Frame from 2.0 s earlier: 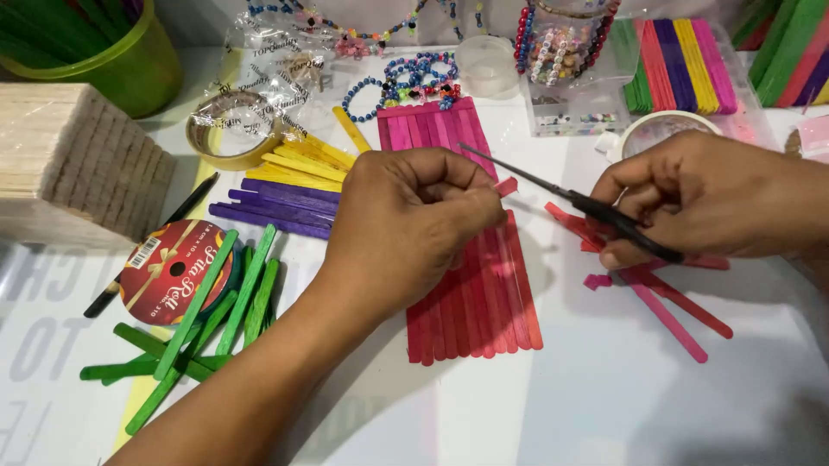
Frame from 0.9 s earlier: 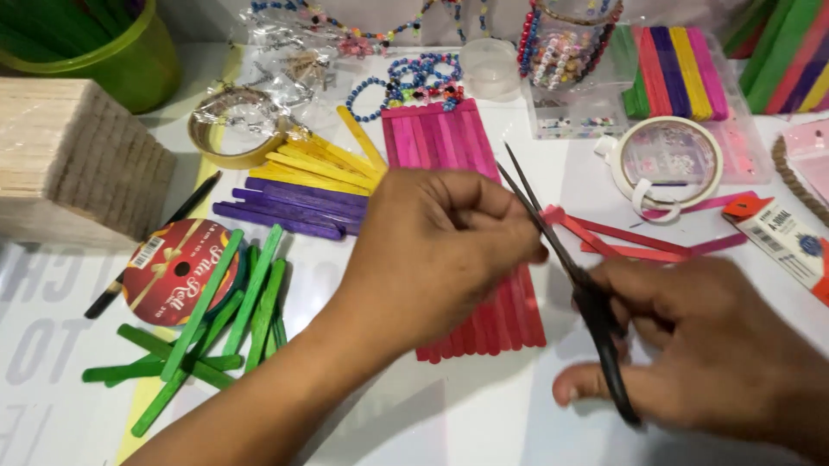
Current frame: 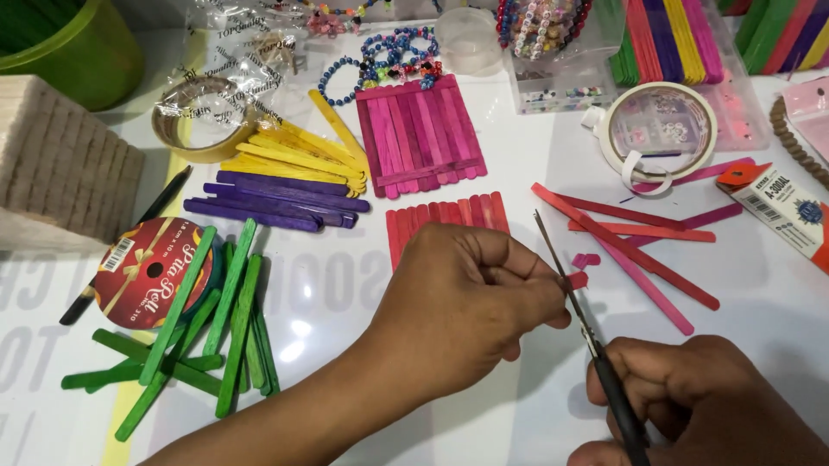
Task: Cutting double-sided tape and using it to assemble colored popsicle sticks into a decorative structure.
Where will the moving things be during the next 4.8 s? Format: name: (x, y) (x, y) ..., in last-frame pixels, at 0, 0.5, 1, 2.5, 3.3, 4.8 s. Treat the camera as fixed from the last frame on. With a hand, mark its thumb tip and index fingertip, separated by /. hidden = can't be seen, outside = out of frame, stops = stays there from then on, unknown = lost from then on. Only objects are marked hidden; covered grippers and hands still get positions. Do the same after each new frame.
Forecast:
black-handled scissors: (596, 352) (588, 333) (588, 336) (593, 349) (592, 340) (589, 339)
trimmed red popsicle stick: (538, 291) (527, 272) (531, 276) (544, 292) stops
left hand: (563, 294)/(561, 308) (543, 275)/(548, 292) (541, 276)/(551, 290) (562, 296)/(565, 306) stops
right hand: outside/(603, 421) (563, 448)/(595, 403) (560, 458)/(593, 409) outside/(607, 429) (565, 465)/(595, 411) (559, 461)/(596, 412)

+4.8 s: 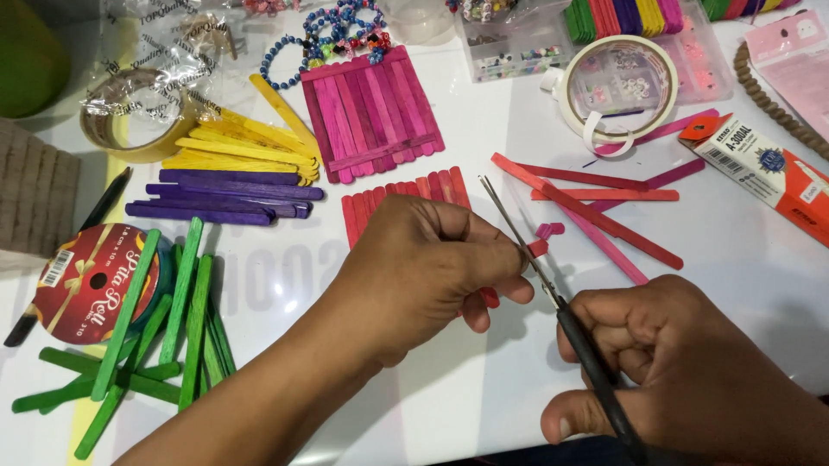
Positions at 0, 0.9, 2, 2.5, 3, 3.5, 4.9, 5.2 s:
black-handled scissors: (562, 311) (637, 250) (209, 90) (199, 84) (268, 99) (304, 114) (565, 126) (531, 138)
trimmed red popsicle stick: (500, 263) hidden (281, 116) (295, 114) (299, 121) (327, 131) (350, 152) (420, 115)
small red stick offcut: hidden (443, 27) (443, 27) (443, 41) hidden hidden (537, 225) (537, 225)
left hand: (518, 266)/(521, 276) (406, 126)/(416, 128) (325, 65)/(362, 82) (339, 66)/(363, 90) (348, 75)/(374, 95) (377, 98)/(409, 129) (328, 61)/(386, 61) (368, 84)/(388, 91)
right hand: (538, 434)/(571, 383) (603, 365)/(602, 278) (480, 9)/(450, 16) (464, 32)/(455, 41) (480, 130)/(469, 122) (548, 225)/(554, 227) (592, 143)/(598, 145) (564, 101)/(580, 75)

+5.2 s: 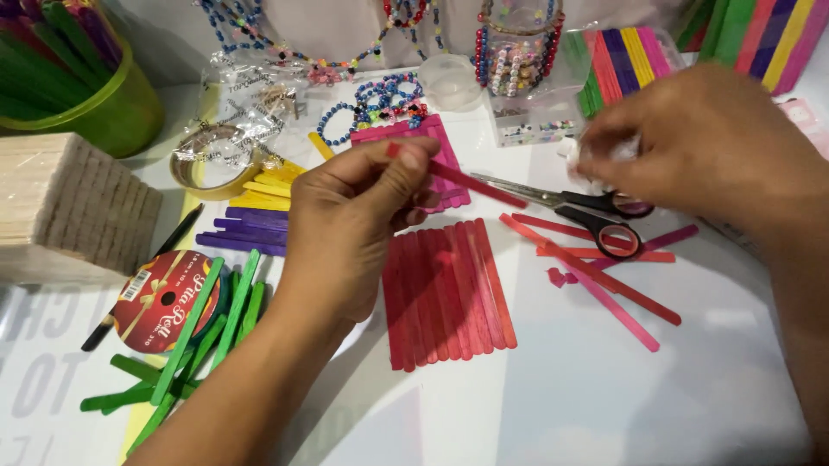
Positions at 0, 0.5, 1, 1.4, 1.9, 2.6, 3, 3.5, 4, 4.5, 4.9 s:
trimmed red popsicle stick: (459, 177) (458, 154) (487, 220) (421, 202) (435, 217) (412, 185) (437, 211) (444, 226) stops
small red stick offcut: (554, 274) (554, 274) (554, 274) (554, 274) hidden hidden hidden (510, 200) (495, 208) (482, 205) (487, 206)
full-length red popsicle stick: (591, 269) (591, 269) (591, 269) (591, 269) (592, 279) (592, 278) (591, 289) (599, 294) stops
pink popsicle stick: (602, 294) (602, 294) (602, 294) (602, 294) (600, 305) (601, 302) (598, 310) stops
left hand: (419, 153)/(434, 157) (450, 186)/(418, 112) (481, 219)/(479, 229) (442, 184)/(446, 208) (453, 196)/(454, 219) (430, 163)/(431, 191) (455, 191)/(453, 214) (474, 216)/(483, 225) (481, 218)/(487, 223) (463, 215)/(472, 224) (471, 218)/(484, 213)
right hand: (579, 169)/(594, 147) (524, 186)/(525, 189) (517, 219)/(515, 215) (573, 273)/(570, 279) (585, 259)/(597, 280) (575, 253)/(611, 264) (579, 255)/(599, 274) (521, 197)/(513, 207) (502, 208)/(496, 213) (490, 214)/(483, 204) (495, 212)/(495, 206)

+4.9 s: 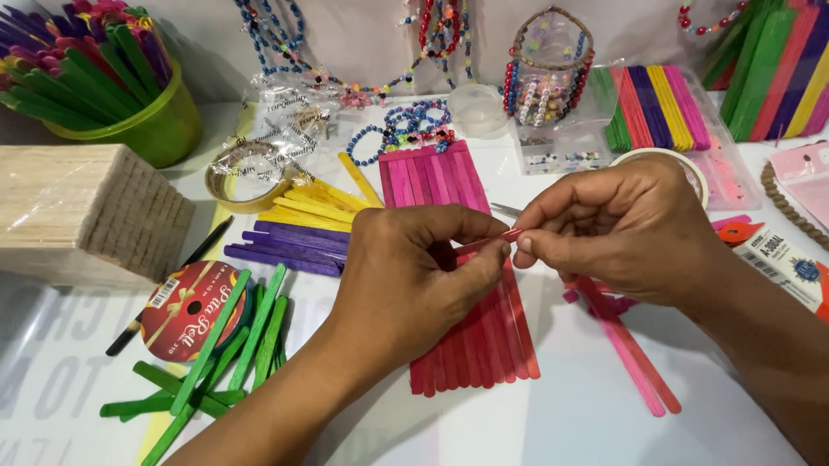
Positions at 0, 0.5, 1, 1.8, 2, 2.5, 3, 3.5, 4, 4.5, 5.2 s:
trimmed red popsicle stick: (466, 247) (467, 257) (470, 263) (465, 262) (472, 264) (474, 267) (475, 259) (473, 261) (464, 260) (464, 257) (431, 223)
small red stick offcut: (512, 234) (514, 247) (517, 251) (512, 248) (518, 251) (521, 255) (527, 242) (523, 242) (511, 241) (513, 245) (498, 269)
left hand: (498, 246)/(509, 241) (495, 254)/(507, 264) (494, 260)/(507, 272) (500, 257)/(504, 258) (507, 259)/(511, 266) (509, 259)/(519, 270) (508, 253)/(513, 258) (496, 261)/(506, 264) (496, 261)/(490, 279) (482, 254)/(498, 263) (424, 185)/(441, 195)
right hand: (519, 241)/(519, 235) (517, 255)/(518, 248) (524, 252)/(528, 254) (545, 230)/(524, 222) (532, 251)/(517, 238) (527, 255)/(515, 248) (522, 251)/(528, 248) (519, 244)/(527, 247) (509, 241)/(516, 248) (522, 212)/(531, 222) (519, 261)/(505, 258)

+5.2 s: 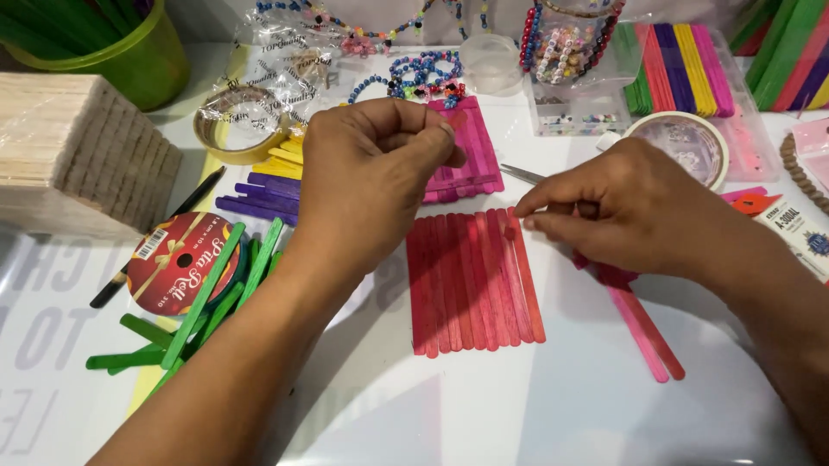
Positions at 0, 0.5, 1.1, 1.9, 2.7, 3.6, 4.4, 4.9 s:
black-handled scissors: (586, 194) (586, 194) (586, 194) (586, 194) (586, 194) (607, 200) (637, 181) (598, 336)
trimmed red popsicle stick: (449, 177) (425, 150) (442, 163) (401, 119) (403, 122) (441, 196) (471, 211) (522, 254)
small red stick offcut: (510, 233) (513, 233) (516, 235) hidden (565, 173) stops
left hand: (444, 135)/(461, 148) (445, 142)/(463, 153) (453, 159)/(462, 180) (416, 106)/(432, 128) (416, 111)/(438, 129) (477, 185)/(484, 201) (495, 208)/(505, 219) (542, 260)/(561, 268)
right hand: (533, 225)/(518, 222) (527, 235)/(503, 224) (537, 223)/(537, 236) (565, 197)/(553, 195) (534, 257)/(519, 240) (664, 235)/(653, 217) (659, 267)/(646, 213) (587, 452)/(579, 351)

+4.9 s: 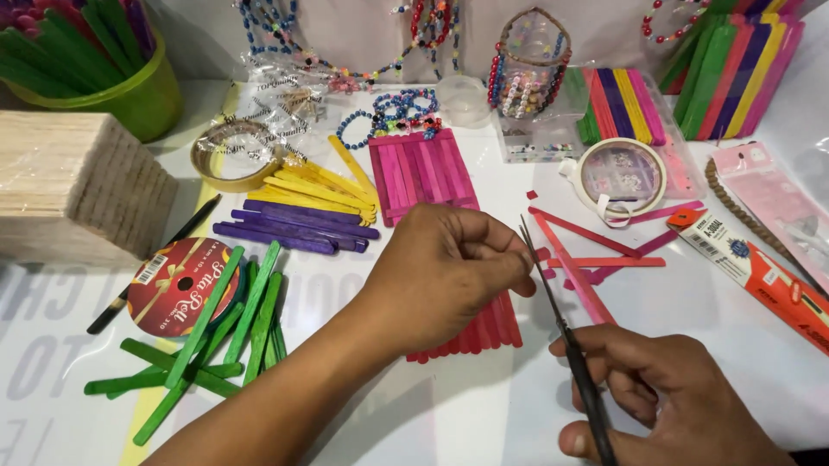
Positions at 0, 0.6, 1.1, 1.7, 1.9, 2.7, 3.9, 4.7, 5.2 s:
black-handled scissors: (569, 337) (568, 351) (568, 363) (574, 370) (573, 368) (584, 390) (578, 372) (682, 270) (597, 223)
trimmed red popsicle stick: (500, 264) (504, 282) (509, 292) (524, 303) (524, 304) (548, 326) (542, 314) (455, 194) (429, 184)
small red stick offcut: hidden hidden hidden hidden hidden (584, 324) (577, 311) (526, 265) (526, 265)
left hand: (517, 268)/(533, 274) (528, 279)/(532, 302) (530, 292)/(535, 303) (541, 306)/(549, 321) (541, 307)/(546, 321) (564, 328)/(569, 341) (561, 318)/(559, 330) (486, 182)/(488, 188) (445, 171)/(459, 154)
right hand: (566, 442)/(554, 352) (554, 448)/(549, 353) outside/(556, 383) outside/(563, 400) outside/(562, 405) outside/(566, 411) outside/(568, 425) (647, 346)/(675, 293) (619, 282)/(655, 235)

